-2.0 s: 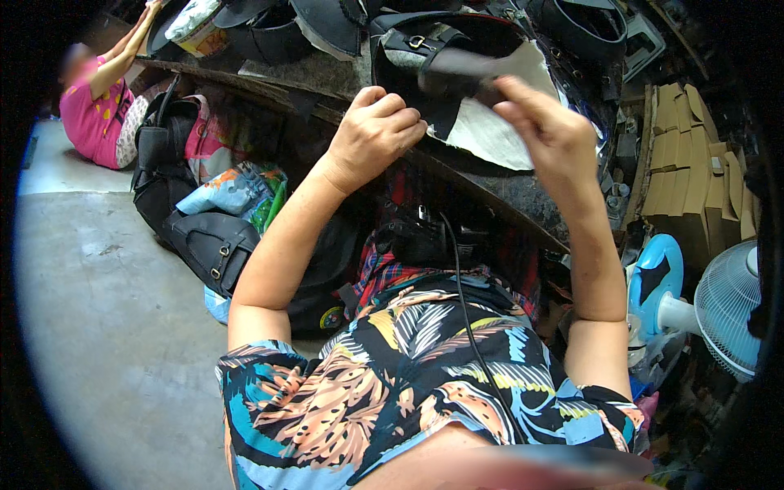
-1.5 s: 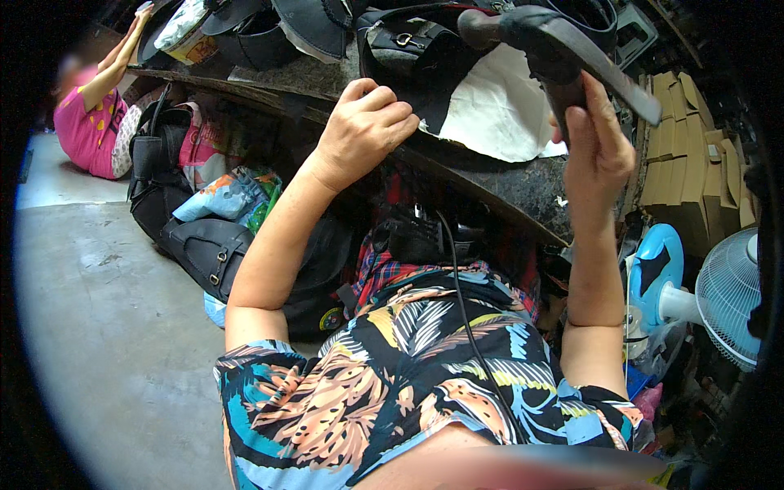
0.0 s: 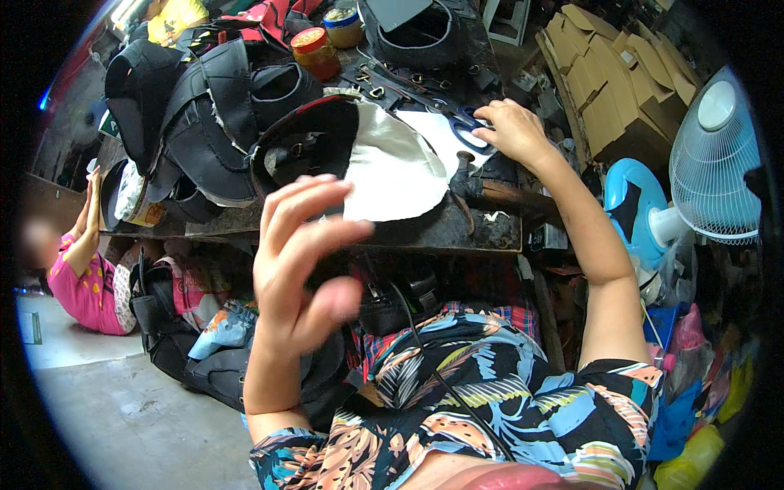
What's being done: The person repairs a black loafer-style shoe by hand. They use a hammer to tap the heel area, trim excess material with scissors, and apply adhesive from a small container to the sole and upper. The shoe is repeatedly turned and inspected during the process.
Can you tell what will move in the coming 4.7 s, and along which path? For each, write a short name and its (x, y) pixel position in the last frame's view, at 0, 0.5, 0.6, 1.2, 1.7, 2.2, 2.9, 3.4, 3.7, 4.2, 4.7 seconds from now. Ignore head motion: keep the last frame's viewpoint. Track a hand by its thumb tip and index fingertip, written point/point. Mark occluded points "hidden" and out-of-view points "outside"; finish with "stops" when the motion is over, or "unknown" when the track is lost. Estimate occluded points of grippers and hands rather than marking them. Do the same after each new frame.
blue-handled scissors: (456, 120) (475, 127) (501, 143) (641, 205) hidden hidden hidden hidden hidden hidden hidden
black loafer upper with gold buckle: (349, 157) (349, 157) (349, 157) (356, 165) (295, 123) (357, 189) (362, 227) (360, 233) (357, 230) (356, 214) (340, 215)
left hand: (355, 280)/(350, 240) outside/(417, 465) outside/(430, 484) (339, 221)/(349, 189) (271, 180)/(268, 156) (289, 204)/(300, 176) (314, 236)/(318, 208) (309, 254)/(312, 210) (305, 252)/(308, 208) (310, 241)/(309, 202) (291, 240)/(290, 203)
right hand: (479, 132)/(480, 116) (503, 146)/(502, 129) (526, 162)/(522, 146) (635, 216)/(644, 220) (604, 173)/(603, 157) (416, 139)/(390, 130) (429, 183)/(400, 188) (424, 191)/(388, 175) (431, 180)/(394, 172) (429, 160)/(407, 149) (427, 191)/(410, 140)

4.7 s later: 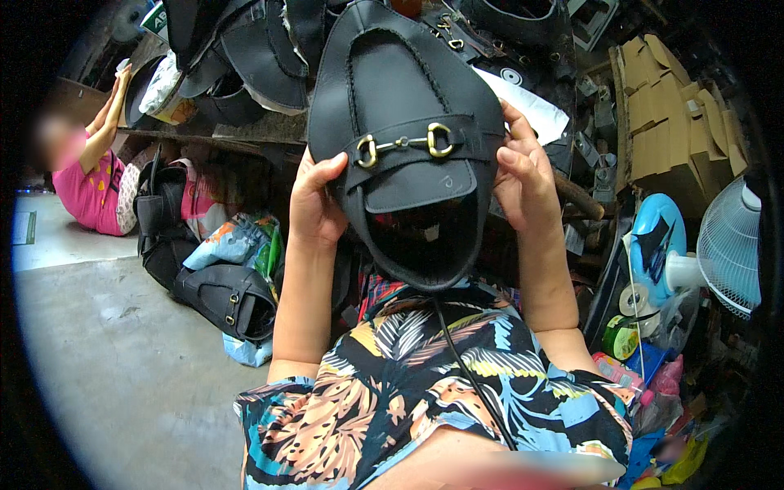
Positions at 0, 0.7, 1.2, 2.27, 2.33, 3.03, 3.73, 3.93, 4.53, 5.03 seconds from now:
black loafer upper with gold buckle: (404, 147) (423, 143) (419, 143) (411, 150) (410, 147) (433, 153) (360, 139) (330, 117) (416, 105) (465, 107)
left hand: (339, 161)/(346, 122) (358, 143)/(361, 110) (363, 155)/(370, 112) (344, 160)/(354, 124) (347, 158)/(356, 121) (383, 160)/(392, 123) (308, 175)/(312, 124) (289, 167)/(286, 122) (367, 139)/(371, 105) (381, 117)/(371, 90)
right hand: (502, 152)/(490, 98) (505, 150)/(501, 98) (505, 152)/(495, 100) (497, 167)/(495, 105) (498, 162)/(494, 104) (504, 139)/(483, 107) (490, 153)/(495, 109) (479, 194)/(483, 127) (489, 207)/(504, 188) (524, 200)/(534, 191)

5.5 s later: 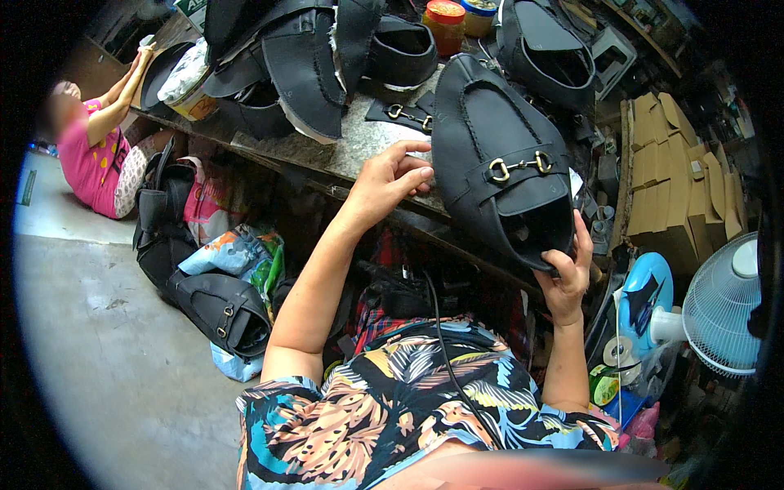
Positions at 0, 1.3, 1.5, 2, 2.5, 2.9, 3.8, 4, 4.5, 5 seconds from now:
black loafer upper with gold buckle: (505, 165) (260, 229) (197, 277) (226, 312) (232, 306) stops
black loafer upper with marked tongue: (548, 47) (548, 47) (548, 47) (548, 47) (548, 47) (549, 42) (502, 179) (465, 176) (432, 174) (449, 174)
black strap with gold horsebit buckle: hidden hidden hidden (464, 114) (464, 114) (464, 114) hidden hidden (467, 114) (526, 107)
left hand: (426, 173)/(427, 149) (189, 291)/(203, 264) (164, 325)/(180, 327) (204, 337)/(207, 338) (224, 304)/(199, 310) (239, 247)/(221, 230) (426, 150)/(442, 151) (403, 143)/(413, 138) (389, 138)/(396, 126) (408, 136)/(411, 127)
right hand: (530, 261)/(546, 255) (451, 208)/(456, 198) (458, 201)/(461, 194) (475, 190)/(479, 179) (544, 143)/(549, 121) (571, 96)/(573, 82) (512, 295)/(524, 275) (490, 308)/(492, 282) (480, 128)/(479, 119) (521, 119)/(516, 105)

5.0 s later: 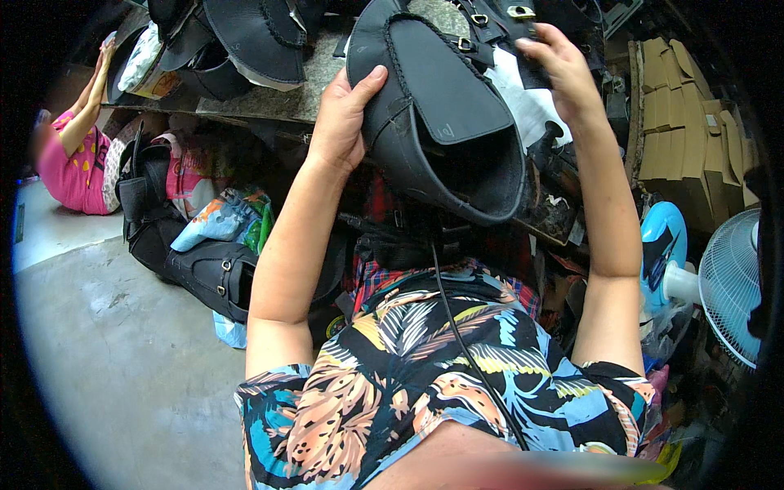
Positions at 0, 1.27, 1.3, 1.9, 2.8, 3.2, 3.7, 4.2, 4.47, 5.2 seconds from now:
black loafer upper with marked tongue: (439, 108) (403, 150) (402, 150) (429, 120) (447, 120) (467, 117) (470, 119) (474, 125) stops
black strap with gold horsebit buckle: (523, 27) (502, 93) (502, 93) (502, 93) (502, 93) hidden hidden hidden hidden hidden
black strap with gold horsebit buckle: (456, 42) (427, 36) (424, 36) outside (426, 182) (438, 197) (443, 198) (449, 204) (445, 211) (445, 221)
left hand: (383, 68)/(386, 59) (335, 144)/(322, 124) (335, 144)/(323, 124) (367, 104)/(344, 80) (389, 114)/(400, 95) (436, 90)/(446, 74) (442, 98)/(451, 83) (446, 103)/(452, 91) (444, 105)/(449, 94) (450, 115)/(455, 98)
right hand: (518, 44)/(512, 29) (438, 41)/(438, 26) (433, 42)/(433, 26) (470, 21)/(472, 4) (498, 126)/(486, 106) (507, 126)/(505, 106) (488, 123)/(505, 119) (488, 123)/(509, 120) (493, 127)/(513, 127) (494, 136)/(515, 131)

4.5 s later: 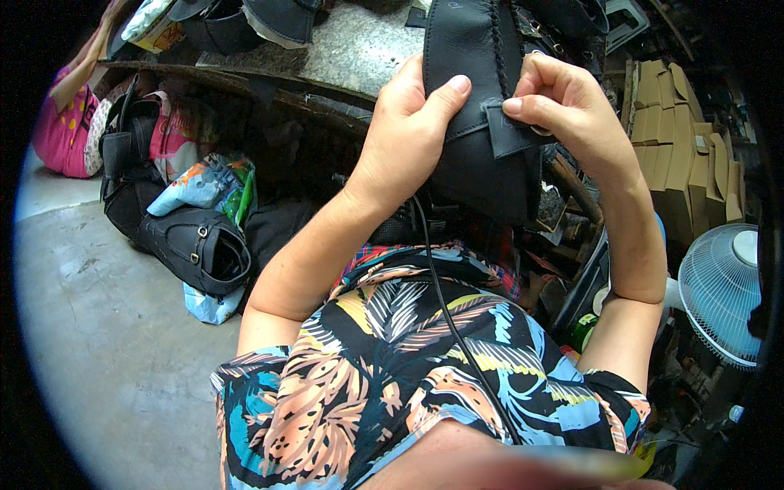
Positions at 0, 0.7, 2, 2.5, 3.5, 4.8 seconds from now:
black loafer upper with marked tongue: (481, 108) (482, 111) (477, 118) (468, 119) (460, 117) (457, 98)
black strap with gold horsebit buckle: (519, 129) (525, 138) (506, 134) (502, 120) (493, 113) (459, 93)
left hand: (463, 77)/(467, 70) (468, 87)/(472, 74) (484, 116)/(466, 73) (470, 111)/(456, 71) (463, 132)/(455, 94) (386, 77)/(397, 68)
right hand: (508, 105)/(526, 109) (508, 114)/(528, 113) (484, 118)/(503, 115) (476, 135)/(492, 108) (466, 125)/(484, 104) (540, 114)/(523, 67)

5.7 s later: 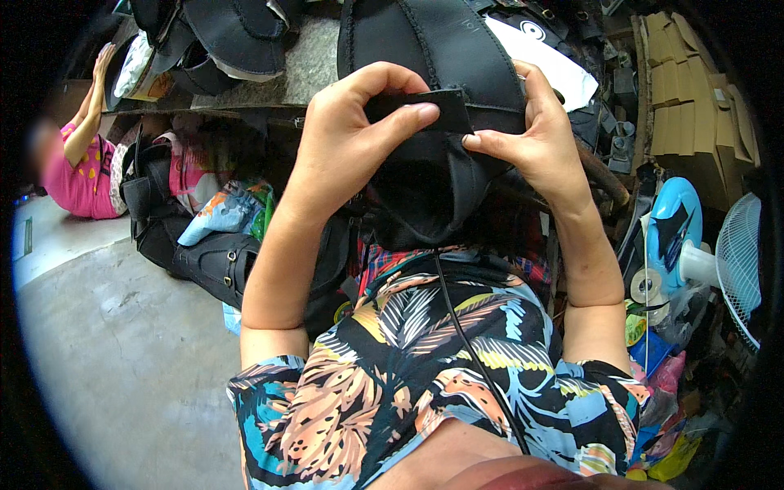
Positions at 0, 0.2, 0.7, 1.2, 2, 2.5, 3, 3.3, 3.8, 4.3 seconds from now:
blue-handled scissors: hidden hidden hidden hidden hidden (587, 132) (576, 119) (575, 133) (677, 243) hidden
black loafer upper with marked tongue: (431, 113) (434, 116) (436, 108) (451, 118) (445, 119) (445, 116) (447, 113) (444, 115) (445, 120) (440, 116)
black strap with gold horsebit buckle: (416, 108) (428, 116) (400, 83) (436, 111) (425, 82) (418, 62) (418, 63) (423, 75) (402, 98) (420, 100)
left hand: (429, 112)/(418, 96) (435, 99)/(423, 97) (421, 52)/(425, 56) (442, 97)/(436, 90) (445, 63)/(447, 51) (442, 33)/(438, 32) (444, 31)/(438, 35) (449, 47)/(447, 44) (415, 67)/(422, 53) (431, 77)/(435, 70)
right hand: (466, 140)/(486, 63) (466, 144)/(482, 67) (494, 115)/(507, 63) (538, 137)/(536, 117) (677, 245)/(676, 254) (592, 170)/(621, 137) (578, 155)/(607, 129) (578, 166)/(606, 153) (669, 242)/(672, 255) (619, 176)/(613, 152)

